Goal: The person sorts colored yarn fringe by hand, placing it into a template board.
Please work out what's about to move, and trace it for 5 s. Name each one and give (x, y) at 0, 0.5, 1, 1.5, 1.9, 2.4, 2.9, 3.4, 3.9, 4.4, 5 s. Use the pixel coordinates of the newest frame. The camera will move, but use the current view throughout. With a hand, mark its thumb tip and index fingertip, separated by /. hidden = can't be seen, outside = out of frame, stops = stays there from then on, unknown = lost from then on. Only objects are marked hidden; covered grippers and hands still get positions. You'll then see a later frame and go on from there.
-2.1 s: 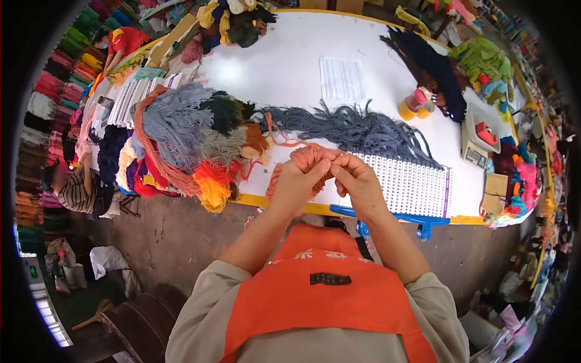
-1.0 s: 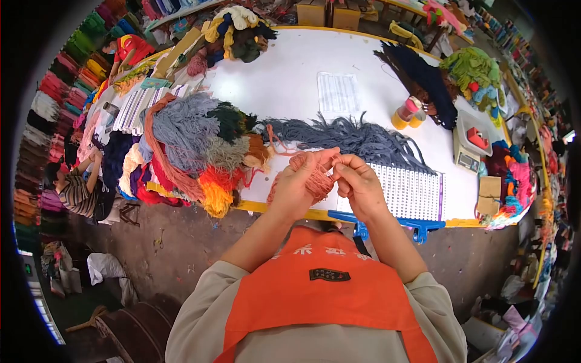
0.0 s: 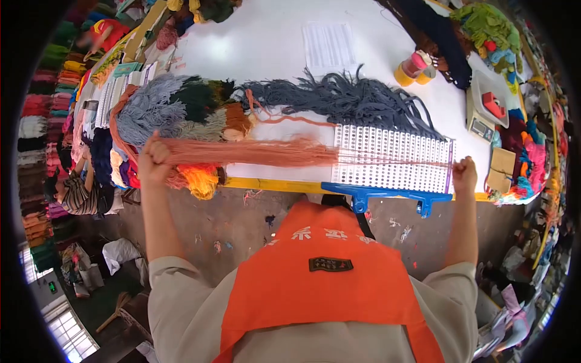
salmon yarn bundle: (227, 152) (231, 130) (291, 133) (296, 127) (300, 125) (262, 108) (290, 126) (272, 160) (269, 176) (267, 181) (225, 148)
salmon yarn strand: (399, 162) (429, 173) (403, 153) (405, 154) (401, 156) (299, 122) (290, 117) stops
left hand: (151, 137)/(155, 132) (264, 109)/(266, 111) (344, 129)/(339, 135) (338, 122)/(338, 125) (355, 130)/(356, 135) (229, 83)/(233, 86) (292, 111)/(314, 109) (296, 151)/(314, 152) (287, 160)/(306, 160) (292, 164)/(309, 165) (142, 132)/(146, 129)
right hand: (467, 157)/(466, 158) (429, 132)/(426, 128) (354, 124)/(355, 123) (354, 123)/(354, 117) (354, 124)/(353, 119) (354, 119)/(354, 120) (337, 131)/(335, 127) (315, 163)/(312, 161) (323, 164)/(316, 163) (318, 174)/(313, 174) (489, 162)/(489, 164)

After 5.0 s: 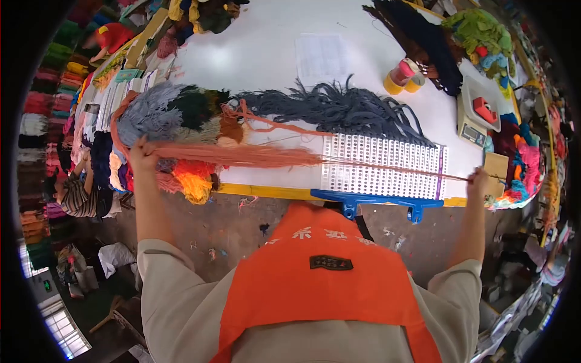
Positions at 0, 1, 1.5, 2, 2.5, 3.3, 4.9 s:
salmon yarn bundle: (218, 154) (291, 136) (297, 129) (290, 127) (282, 119) (265, 159) (274, 162)
salmon yarn strand: (404, 170) (401, 144) (401, 143) (339, 130) (312, 124) hidden hidden
left hand: (141, 136)/(144, 133) (342, 133)/(338, 141) (337, 127)/(340, 130) (321, 124)/(320, 130) (288, 107)/(303, 112) (297, 152)/(311, 155) (293, 146)/(305, 153)
right hand: (479, 166)/(479, 167) (350, 134)/(351, 129) (350, 133)/(350, 129) (350, 132)/(351, 129) (342, 132)/(347, 123) (315, 160)/(311, 160) (335, 165)/(331, 166)

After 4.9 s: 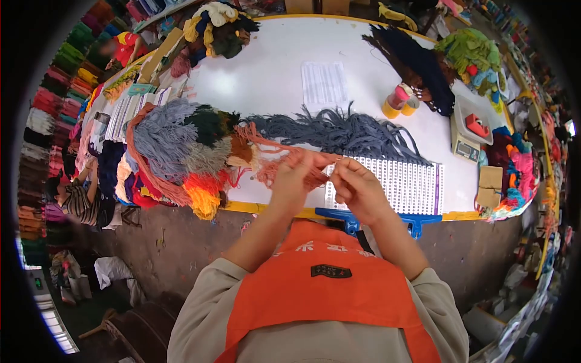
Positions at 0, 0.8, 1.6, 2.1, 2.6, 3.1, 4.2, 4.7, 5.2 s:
salmon yarn bundle: (290, 168) (253, 150) (304, 155) (314, 146) (308, 145) (315, 132) (321, 164) (319, 168) (283, 165)
salmon yarn strand: hidden (428, 187) (406, 166) (404, 162) (341, 147) (317, 138) hidden hidden hidden
left hand: (308, 154)/(318, 160) (243, 129)/(248, 128) (351, 159)/(348, 162) (354, 153)/(356, 152) (319, 139)/(317, 141) (321, 122)/(334, 128) (320, 146)/(344, 151) (338, 165)/(350, 157) (249, 141)/(253, 141)
right hand: (344, 169)/(340, 171) (460, 167)/(458, 164) (360, 154)/(361, 149) (359, 156)/(358, 150) (359, 152)/(358, 151) (354, 150)/(357, 144) (357, 159)/(352, 160) (344, 171)/(344, 169) (449, 164)/(445, 164)

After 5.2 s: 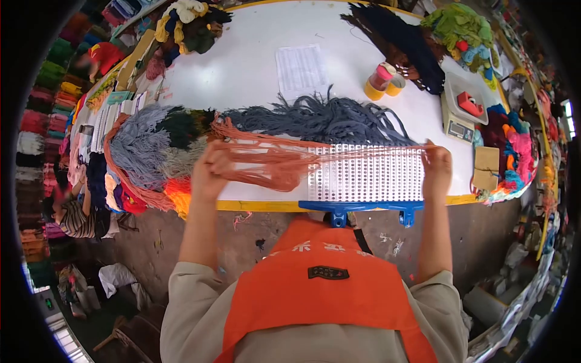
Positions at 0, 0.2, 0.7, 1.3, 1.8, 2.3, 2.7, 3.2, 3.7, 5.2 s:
salmon yarn bundle: (250, 166) (229, 166) (259, 153) (286, 151) (293, 143) (289, 149) (262, 135) (288, 141) (287, 155) (294, 154)
salmon yarn strand: (372, 151) (402, 167) (417, 159) (397, 151) (394, 149) (381, 153) (293, 125) hidden hidden hidden
left hand: (211, 145)/(216, 145) (160, 157)/(161, 156) (296, 141)/(301, 143) (336, 144)/(334, 149) (334, 139)/(335, 140) (334, 149)/(333, 147) (241, 113)/(247, 117) (307, 127)/(324, 122) (292, 138)/(318, 139) (321, 146)/(328, 147)
right hand: (439, 151)/(433, 152) (474, 157)/(473, 159) (398, 130)/(396, 130) (346, 143)/(346, 140) (348, 142)/(346, 136) (347, 143)/(346, 137) (345, 140)/(345, 139) (325, 143)/(324, 138) (327, 148)/(322, 148) (336, 150)/(333, 150)

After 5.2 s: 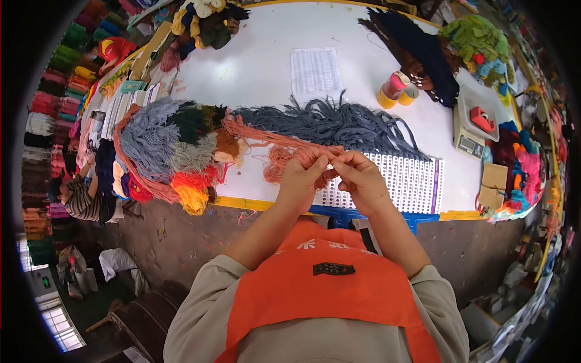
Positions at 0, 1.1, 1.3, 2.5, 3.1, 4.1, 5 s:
salmon yarn bundle: (298, 162) (266, 153) (298, 154) (304, 155) (282, 142) (175, 168) (163, 172)
salmon yarn strand: hidden (420, 182) (408, 171) (406, 169) (310, 138) hidden hidden
left hand: (325, 156)/(333, 157) (298, 138)/(303, 139) (350, 149)/(351, 152) (357, 156)/(351, 158) (269, 126)/(272, 127) (112, 155)/(123, 137) (92, 167)/(101, 152)
right hand: (339, 161)/(337, 161) (425, 149)/(422, 146) (362, 148)/(362, 149) (360, 152)/(358, 145) (356, 159)/(359, 151) (432, 169)/(433, 170) (348, 178)/(350, 172)

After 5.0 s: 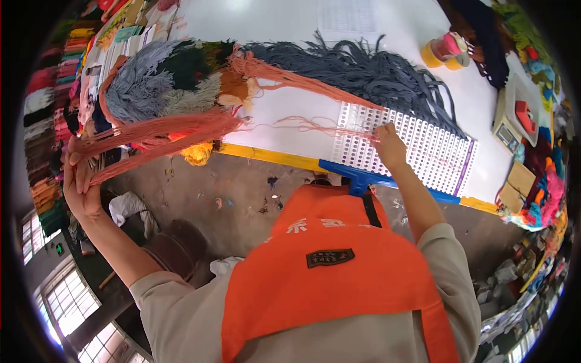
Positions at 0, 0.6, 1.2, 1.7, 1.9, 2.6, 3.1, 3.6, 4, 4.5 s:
salmon yarn bundle: (150, 138) (189, 140) (354, 120) (260, 126) (234, 122) (275, 116) (216, 124) (318, 169) (347, 173) (299, 150)
salmon yarn strand: (336, 131) (418, 117) (436, 133) (422, 89) (407, 76) (385, 143) (323, 93) (406, 165) (401, 169) (390, 131)
left hand: (67, 159)/(74, 138) (154, 118)/(168, 96) (394, 123)/(392, 122) (244, 71)/(252, 75) (189, 61)/(200, 62) (319, 90)/(322, 93) (174, 84)/(185, 86) (393, 180)/(404, 173) (381, 189)/(388, 194) (324, 135)/(333, 129)
right hand: (377, 141)/(380, 135) (438, 119)/(437, 120) (467, 167)/(469, 165) (523, 168)/(518, 169) (519, 172)/(515, 174) (435, 141)/(436, 119) (435, 155)/(431, 163) (422, 194)/(414, 190) (418, 188)/(413, 175) (437, 173)/(436, 175)

